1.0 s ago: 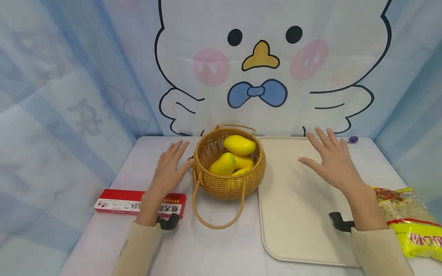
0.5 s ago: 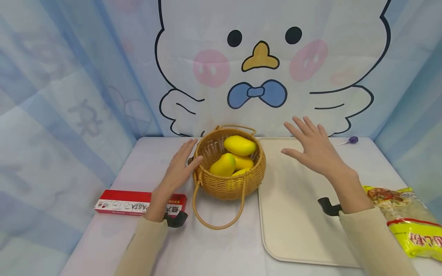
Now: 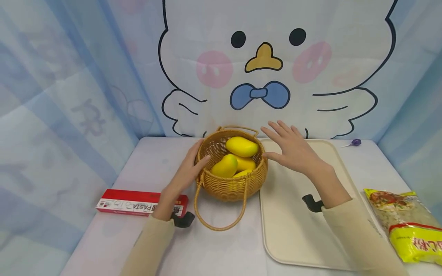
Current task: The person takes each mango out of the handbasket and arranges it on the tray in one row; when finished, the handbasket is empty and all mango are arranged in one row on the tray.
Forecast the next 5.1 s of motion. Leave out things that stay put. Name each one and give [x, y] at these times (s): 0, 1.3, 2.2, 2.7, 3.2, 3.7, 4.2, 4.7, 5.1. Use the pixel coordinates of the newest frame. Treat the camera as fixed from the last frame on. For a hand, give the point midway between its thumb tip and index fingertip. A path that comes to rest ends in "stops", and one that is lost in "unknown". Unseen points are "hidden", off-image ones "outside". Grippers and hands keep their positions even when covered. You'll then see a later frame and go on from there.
yellow-green mango: [225, 166] [225, 166] [222, 167] [220, 168] [223, 166] [229, 161] [237, 155] [245, 146] [255, 140]
right hand: [264, 142] [225, 158] [222, 164] [219, 168] [223, 165] [231, 158] [240, 151] [250, 145] [262, 140]

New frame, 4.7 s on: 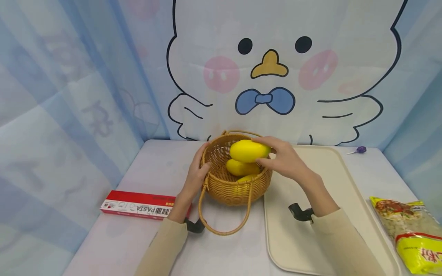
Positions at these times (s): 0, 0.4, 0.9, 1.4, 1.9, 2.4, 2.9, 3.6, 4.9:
yellow-green mango: [249, 151] [260, 145] [273, 140] [284, 141] [281, 150] [280, 157] [277, 157] [278, 157] [275, 154]
right hand: [255, 150] [267, 145] [282, 141] [291, 142] [288, 150] [288, 157] [283, 156] [284, 156] [280, 145]

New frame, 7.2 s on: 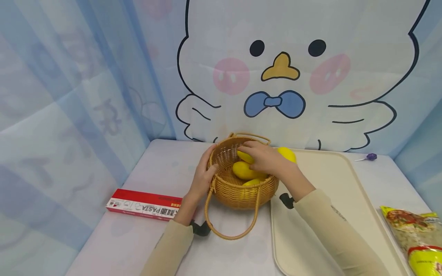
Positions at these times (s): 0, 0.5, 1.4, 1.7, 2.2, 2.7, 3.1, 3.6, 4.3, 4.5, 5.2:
yellow mango: [249, 156] [249, 156] [247, 155] [245, 155] [243, 150] [246, 144] [255, 140] [273, 137] [296, 148] [300, 151] [307, 160]
right hand: [244, 157] [246, 156] [243, 157] [242, 157] [242, 151] [246, 146] [254, 141] [275, 138] [298, 146] [302, 149] [312, 153]

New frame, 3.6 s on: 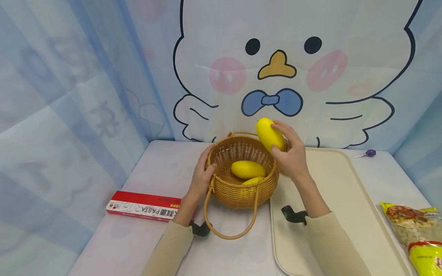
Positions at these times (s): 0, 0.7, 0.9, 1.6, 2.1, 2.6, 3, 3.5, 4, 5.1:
yellow mango: [271, 136] [294, 146] [298, 149] [306, 158] [305, 160] [310, 160] [304, 159] [304, 160] [307, 159] [308, 159]
right hand: [272, 136] [296, 144] [300, 147] [311, 151] [312, 153] [314, 154] [307, 155] [306, 155] [310, 154] [297, 145]

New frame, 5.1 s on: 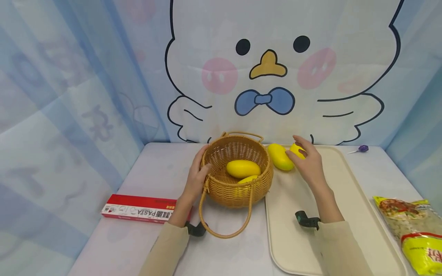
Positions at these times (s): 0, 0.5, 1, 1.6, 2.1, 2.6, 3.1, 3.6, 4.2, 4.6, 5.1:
golden yellow mango: [243, 169] [243, 169] [243, 169] [243, 169] [243, 169] [239, 168] [239, 168] [238, 169] [235, 167] [231, 162] [228, 156]
right hand: [291, 143] [273, 146] [256, 153] [240, 156] [234, 159] [235, 162] [236, 165] [234, 165] [231, 164] [227, 160] [226, 155]

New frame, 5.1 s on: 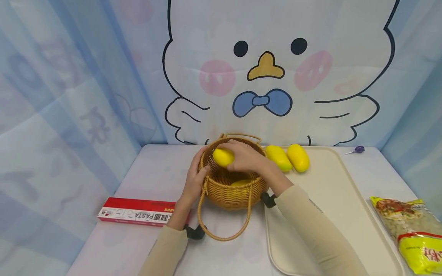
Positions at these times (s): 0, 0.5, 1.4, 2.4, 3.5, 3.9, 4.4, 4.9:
golden yellow mango: [226, 158] [226, 150] [235, 140] [265, 142] [305, 143] [315, 149] [320, 157] [317, 158]
right hand: [224, 156] [223, 149] [232, 139] [264, 141] [305, 137] [316, 141] [322, 149] [321, 153]

